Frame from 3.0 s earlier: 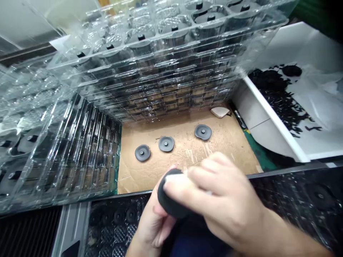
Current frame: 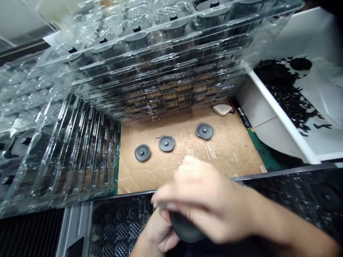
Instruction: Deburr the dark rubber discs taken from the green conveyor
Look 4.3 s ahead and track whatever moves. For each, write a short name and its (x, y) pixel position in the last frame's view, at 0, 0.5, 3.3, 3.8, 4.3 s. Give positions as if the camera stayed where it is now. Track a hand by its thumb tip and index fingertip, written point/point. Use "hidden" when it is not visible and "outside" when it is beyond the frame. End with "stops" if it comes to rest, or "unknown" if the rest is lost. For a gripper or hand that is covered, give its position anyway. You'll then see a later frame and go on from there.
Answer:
dark rubber disc: (188, 220) (179, 198) hidden hidden hidden
cream wedge-shaped sponge: (160, 205) (189, 159) stops
left hand: (186, 196)/(197, 191) (159, 191)/(184, 175) unknown
right hand: (176, 198)/(160, 206) (198, 164)/(189, 161) unknown

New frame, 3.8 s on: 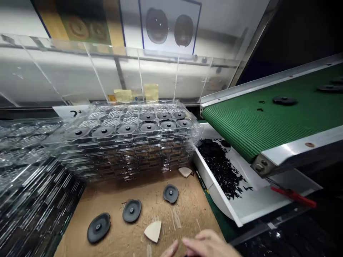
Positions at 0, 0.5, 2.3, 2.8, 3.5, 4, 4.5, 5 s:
dark rubber disc: hidden hidden outside (131, 255) outside outside outside (126, 255)
cream wedge-shaped sponge: (153, 231) (153, 231) hidden (161, 233) outside outside (165, 234) (168, 233)
right hand: (194, 254)/(184, 225) (159, 254)/(156, 223) (139, 221)/(128, 226) (155, 241)/(148, 234) outside outside (165, 233)/(159, 231) (168, 238)/(165, 226)

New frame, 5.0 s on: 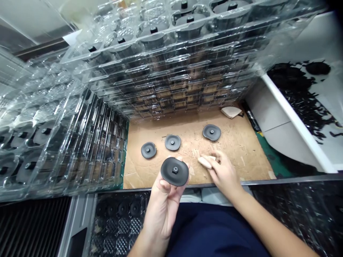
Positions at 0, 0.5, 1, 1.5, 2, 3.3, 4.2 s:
dark rubber disc: (175, 171) (179, 174) (185, 177) (190, 192) (194, 221) hidden (186, 199)
cream wedge-shaped sponge: (206, 161) (206, 163) (174, 188) (205, 201) hidden (177, 217) (182, 198)
left hand: (164, 176)/(171, 160) (174, 183)/(176, 159) (189, 192)/(183, 160) (187, 202)/(189, 166) (186, 195)/(206, 204) unknown
right hand: (207, 164)/(203, 156) (202, 166)/(194, 159) (190, 191)/(173, 185) (218, 204)/(196, 202) (185, 204)/(170, 218) (193, 223)/(182, 230) (206, 202)/(184, 198)

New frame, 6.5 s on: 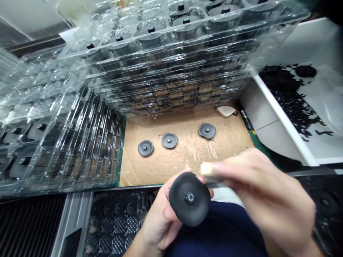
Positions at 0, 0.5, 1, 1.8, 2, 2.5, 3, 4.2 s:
dark rubber disc: (189, 198) (186, 195) (182, 192) (184, 187) (183, 184) (186, 192) (186, 200) (181, 204)
cream wedge-shaped sponge: (209, 171) (181, 176) (197, 172) (219, 167) (174, 198) (205, 195) hidden (200, 152)
right hand: (215, 180)/(197, 177) (190, 180)/(170, 183) (188, 182)/(166, 193) (216, 169)/(206, 157) (188, 207)/(171, 204) (209, 193)/(193, 190) (190, 179)/(171, 183) (198, 159)/(192, 156)

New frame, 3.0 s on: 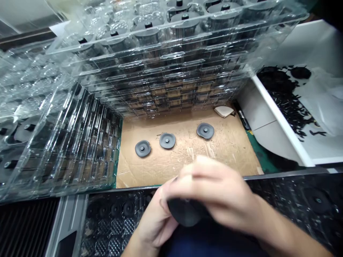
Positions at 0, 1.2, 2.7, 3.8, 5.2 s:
dark rubber disc: (186, 204) (181, 205) (192, 194) (187, 211) hidden
cream wedge-shaped sponge: hidden (200, 153) (192, 160) stops
left hand: (186, 195)/(190, 175) (170, 219)/(181, 180) (200, 215)/(154, 178) (175, 204)/(180, 208) (132, 207)/(135, 198)
right hand: (191, 184)/(171, 187) (198, 161)/(191, 158) (210, 181)/(202, 178) (187, 204)/(188, 198) (215, 160)/(202, 157)

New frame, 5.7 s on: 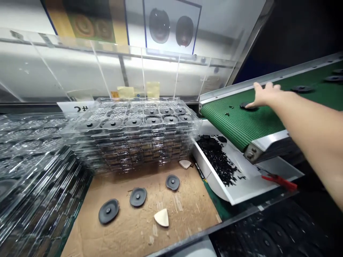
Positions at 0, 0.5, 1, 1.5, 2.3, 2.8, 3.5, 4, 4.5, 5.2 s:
dark rubber disc: (249, 106) (203, 147) (150, 234) outside (110, 254) outside outside outside (141, 254) (132, 247)
cream wedge-shaped sponge: (162, 218) (162, 218) (162, 218) (162, 218) (141, 227) outside outside (168, 221) (164, 219) outside
right hand: (243, 88)/(252, 96) (210, 154)/(201, 123) outside/(162, 211) outside/(131, 246) (143, 232)/(137, 225) outside outside (166, 218)/(159, 214) (168, 218)/(161, 214) outside

